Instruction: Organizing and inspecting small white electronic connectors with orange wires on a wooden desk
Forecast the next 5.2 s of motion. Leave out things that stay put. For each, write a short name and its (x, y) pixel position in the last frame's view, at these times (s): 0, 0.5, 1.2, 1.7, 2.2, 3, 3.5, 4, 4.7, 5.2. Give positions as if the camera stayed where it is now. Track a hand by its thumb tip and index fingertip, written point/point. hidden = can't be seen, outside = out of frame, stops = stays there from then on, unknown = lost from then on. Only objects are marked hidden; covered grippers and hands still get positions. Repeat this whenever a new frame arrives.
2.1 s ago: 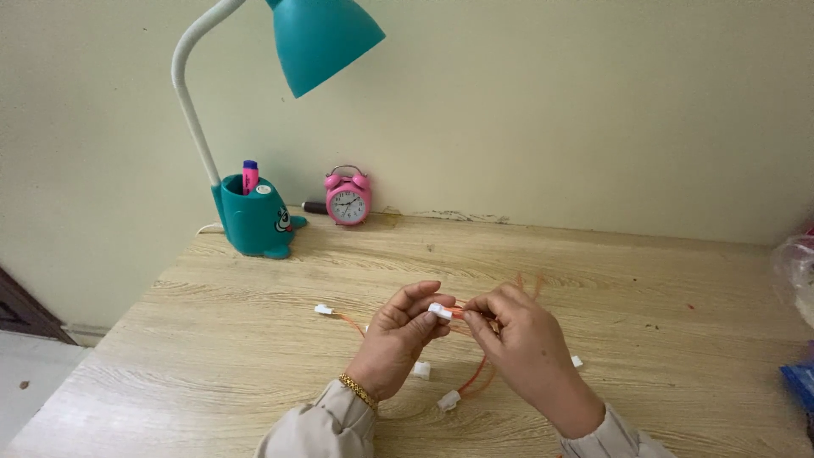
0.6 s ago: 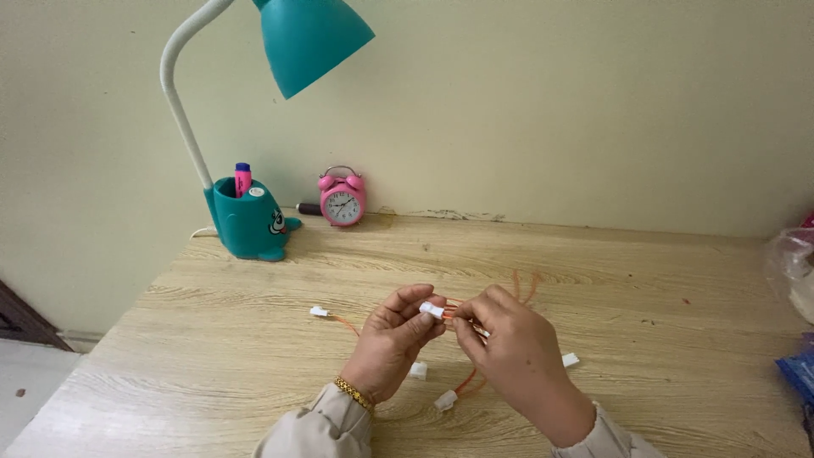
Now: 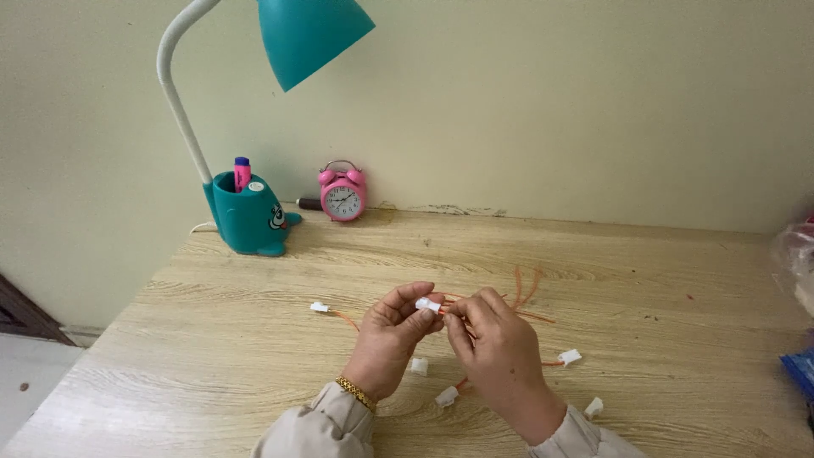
white connector with red and orange wires: (430, 305) (430, 308) (407, 316) (390, 322) stops
white connector with yellow and orange wires: (320, 307) (320, 307) (320, 307) (320, 307) (342, 317) (329, 306) (345, 280) (364, 274) (410, 250) (401, 246)
left hand: (431, 311)/(429, 289) (432, 314)/(432, 292) (397, 318)/(403, 308) (379, 303)/(384, 296) (332, 313)/(334, 299) (324, 311)/(334, 305) (342, 288)/(350, 277) (365, 279)/(363, 270) (410, 263)/(413, 253) (402, 256)/(404, 247)
right hand: (451, 315)/(451, 314) (450, 317)/(449, 314) (533, 283)/(526, 282) (540, 317)/(544, 316) (566, 312)/(569, 308) (496, 434)/(493, 415) (560, 311)/(562, 307) (496, 334)/(483, 326) (535, 289)/(535, 284) (514, 284)/(523, 285)

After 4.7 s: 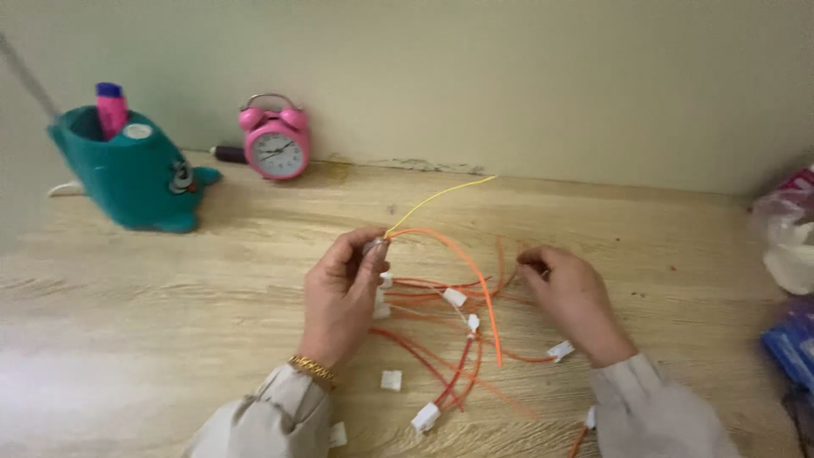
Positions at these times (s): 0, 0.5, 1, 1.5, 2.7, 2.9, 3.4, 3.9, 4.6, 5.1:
white connector with red and orange wires: (354, 330) (354, 330) (354, 330) (341, 323) (533, 213) (573, 282) (566, 296) (559, 309) stops
white connector with yellow and orange wires: (383, 239) (369, 234) (359, 233) (280, 211) (299, 212) (322, 221) (343, 235) (362, 264) (361, 263) (327, 238)
left hand: (378, 247)/(380, 233) (367, 238)/(368, 225) (361, 240)/(364, 228) (287, 216)/(289, 207) (303, 219)/(304, 209) (325, 228)/(328, 220) (347, 240)/(352, 231) (371, 271)/(365, 256) (358, 272)/(362, 256) (318, 252)/(322, 233)
right hand: (524, 267)/(522, 259) (503, 265)/(511, 264) (431, 359)/(425, 363) (375, 334)/(376, 317) (509, 254)/(514, 271) (537, 297)/(538, 308) (453, 337)/(450, 333) (390, 335)/(408, 332) (399, 339)/(406, 339) (431, 339)/(431, 330)

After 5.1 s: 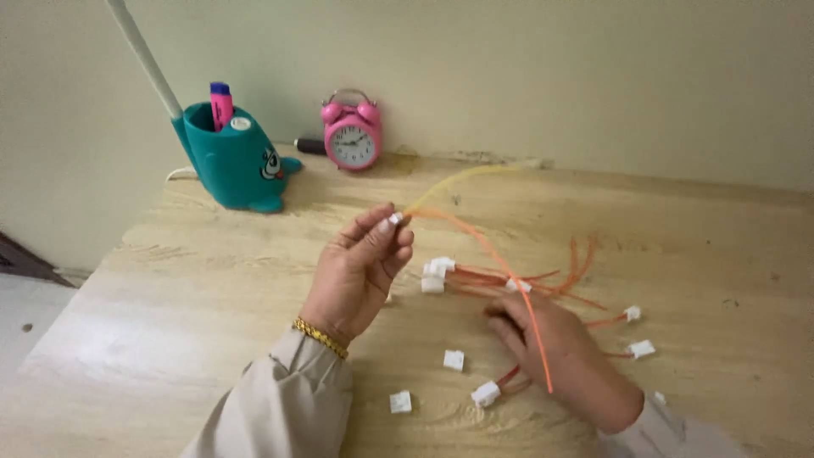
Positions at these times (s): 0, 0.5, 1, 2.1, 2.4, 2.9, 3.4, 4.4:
white connector with yellow and orange wires: (398, 219) (431, 342) (443, 434) (374, 334) (383, 378) outside outside outside
small white connector housing: (454, 360) (454, 360) (454, 360) (454, 360) (454, 360) (454, 360) (454, 360) (477, 298)
left hand: (390, 231)/(393, 214) (418, 344)/(418, 335) (437, 430)/(436, 427) (364, 341)/(372, 332) (371, 369)/(385, 362) outside (571, 446)/outside (468, 309)/(477, 295)
right hand: (490, 325)/(490, 317) (489, 319)/(489, 317) (497, 315)/(494, 313) (524, 315)/(522, 311) (524, 316)/(523, 315) (523, 315)/(520, 313) (529, 319)/(520, 317) (524, 311)/(522, 309)

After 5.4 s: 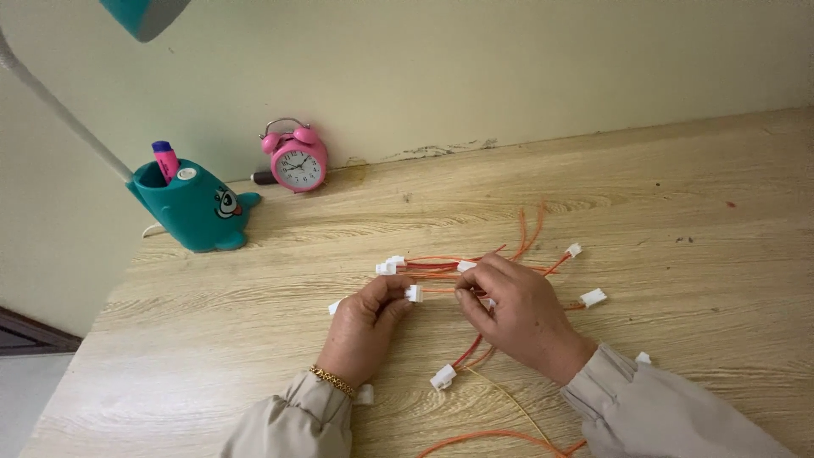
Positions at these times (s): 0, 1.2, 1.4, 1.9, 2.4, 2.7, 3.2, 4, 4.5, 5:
small white connector housing: (415, 293) (418, 298) (417, 300) (416, 301) (416, 303) (417, 303) (420, 306) (424, 311) (425, 314) (421, 317)
left hand: (409, 303)/(413, 290) (414, 309)/(420, 292) (416, 314)/(420, 293) (418, 316)/(420, 297) (417, 315)/(420, 296) (418, 315)/(423, 296) (420, 319)/(423, 302) (424, 323)/(427, 307) stops
right hand: (461, 289)/(465, 292) (455, 291)/(455, 291) (456, 292)/(460, 295) (452, 297)/(450, 297) (449, 296)/(451, 301) (452, 295)/(454, 299) (447, 299)/(448, 302) (442, 305)/(447, 309) (443, 308)/(444, 308) (472, 320)/(480, 315)

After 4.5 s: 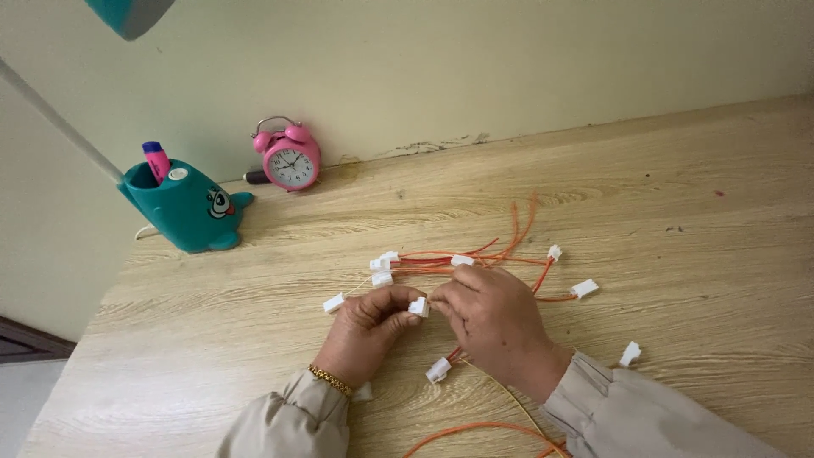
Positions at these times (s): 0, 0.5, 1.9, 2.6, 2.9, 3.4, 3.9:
white connector with yellow and orange wires: (553, 447) (553, 447) (553, 447) (406, 457) (409, 457) (420, 351) (399, 354)
small white connector housing: (364, 392) (364, 392) (358, 389) (358, 381) (359, 370) (378, 344) (380, 349)
left hand: (419, 318)/(422, 304) (416, 318)/(416, 303) (375, 412)/(367, 367) (363, 392)/(359, 373) (364, 380)/(363, 366) (390, 351)/(382, 336) (395, 356)/(387, 341)
right hand: (435, 300)/(436, 300) (464, 310)/(472, 306) (494, 372)/(508, 363) (421, 437)/(427, 421) (417, 436)/(430, 426) (447, 336)/(451, 339) (443, 341)/(443, 339)

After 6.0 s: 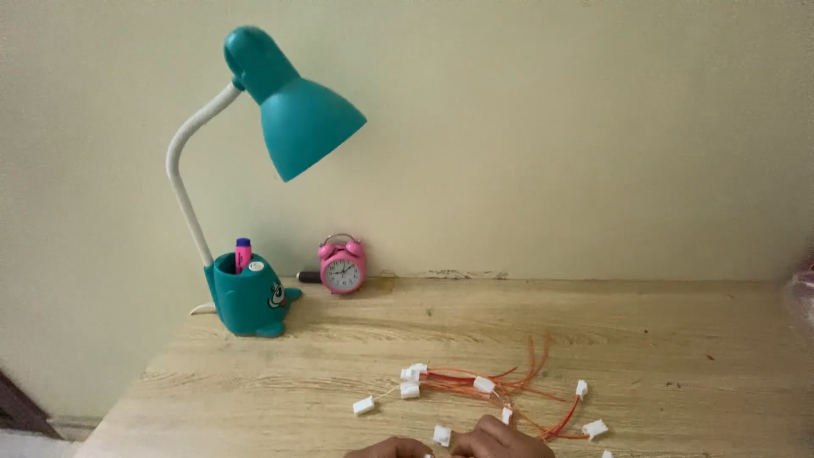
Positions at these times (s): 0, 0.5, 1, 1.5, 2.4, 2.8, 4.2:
white connector with yellow and orange wires: hidden hidden hidden outside (498, 445) (524, 436) (524, 436)
small white connector housing: hidden hidden outside outside (444, 455) stops
right hand: (456, 455)/(452, 457) (454, 450)/(454, 451) (459, 449)/(455, 452) outside/(460, 455) (478, 442)/(478, 434) outside outside

